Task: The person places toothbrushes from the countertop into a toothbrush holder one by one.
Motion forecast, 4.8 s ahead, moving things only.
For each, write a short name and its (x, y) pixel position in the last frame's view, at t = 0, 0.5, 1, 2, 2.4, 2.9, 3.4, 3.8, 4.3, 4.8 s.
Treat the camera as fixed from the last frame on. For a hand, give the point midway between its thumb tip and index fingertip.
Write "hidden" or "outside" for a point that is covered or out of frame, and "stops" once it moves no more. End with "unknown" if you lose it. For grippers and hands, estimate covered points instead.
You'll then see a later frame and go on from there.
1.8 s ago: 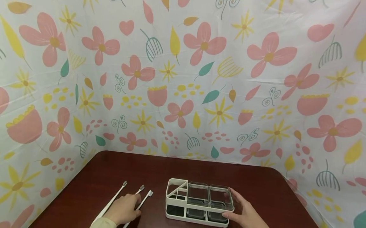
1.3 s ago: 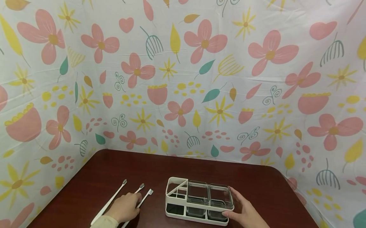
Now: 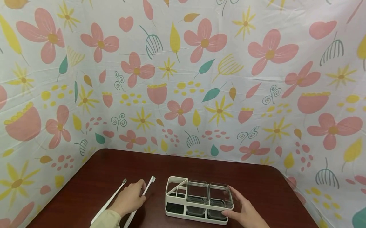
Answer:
white toothbrush: (141, 198) (150, 197) (157, 196) (166, 184) (168, 178) (168, 173) (172, 175) (176, 180) (178, 184) (180, 188)
left hand: (151, 194) (158, 186) (166, 181) (169, 167) (167, 164) (167, 162) (174, 166) (179, 170) (183, 175) (184, 180)

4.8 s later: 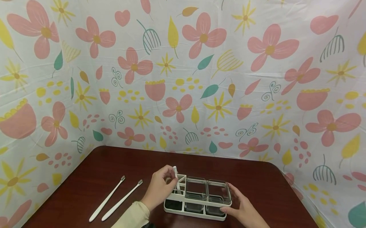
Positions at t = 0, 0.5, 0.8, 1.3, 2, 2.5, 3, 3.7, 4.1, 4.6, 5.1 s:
left hand: (183, 177) (183, 179) (182, 179) (182, 177) (182, 177) (174, 170) (162, 168) (146, 169) (142, 174) (139, 188) (138, 192)

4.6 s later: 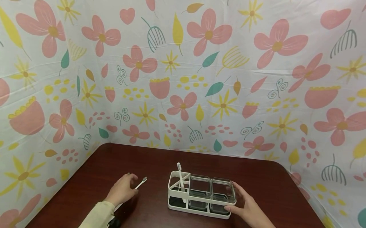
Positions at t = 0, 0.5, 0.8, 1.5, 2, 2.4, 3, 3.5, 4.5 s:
white toothbrush with gray bristles: (136, 188) (136, 188) (138, 187) (139, 190) (138, 188) (138, 186) (140, 189) (141, 187) (150, 179)
left hand: (144, 185) (143, 189) (141, 191) (142, 191) (142, 190) (146, 186) (153, 177) (153, 174) (157, 167)

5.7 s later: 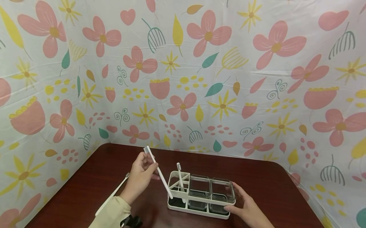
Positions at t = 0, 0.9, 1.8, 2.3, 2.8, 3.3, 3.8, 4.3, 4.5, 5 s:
white toothbrush with gray bristles: (160, 173) (166, 170) (169, 170) (172, 172) (174, 174) (175, 175) (176, 177) (177, 179) (178, 180) (179, 182)
left hand: (161, 162) (166, 161) (170, 162) (174, 163) (177, 166) (179, 167) (179, 169) (180, 170) (181, 172) (183, 175)

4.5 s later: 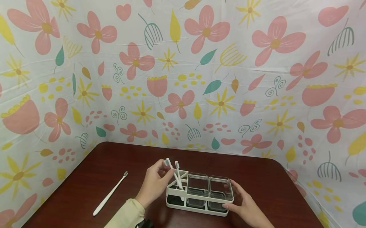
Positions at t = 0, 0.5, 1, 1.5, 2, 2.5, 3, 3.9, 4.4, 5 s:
white toothbrush with gray bristles: (110, 194) (110, 194) (110, 194) (110, 194) (110, 194) (110, 194) (110, 194) (110, 194) (122, 180) (123, 182)
left hand: (180, 170) (181, 173) (183, 177) (183, 178) (181, 178) (162, 174) (144, 176) (124, 183) (124, 185) (127, 185)

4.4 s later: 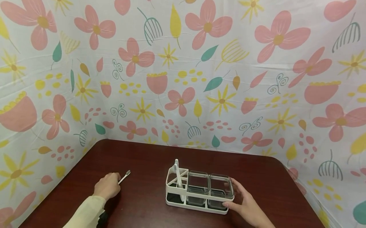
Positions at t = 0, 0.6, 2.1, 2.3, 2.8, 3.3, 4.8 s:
white toothbrush with gray bristles: (120, 182) (121, 184) (139, 185) (142, 183) (152, 180) (157, 176) (173, 174)
left hand: (124, 183) (127, 183) (151, 167) (153, 166) (159, 162) (162, 160) (177, 167)

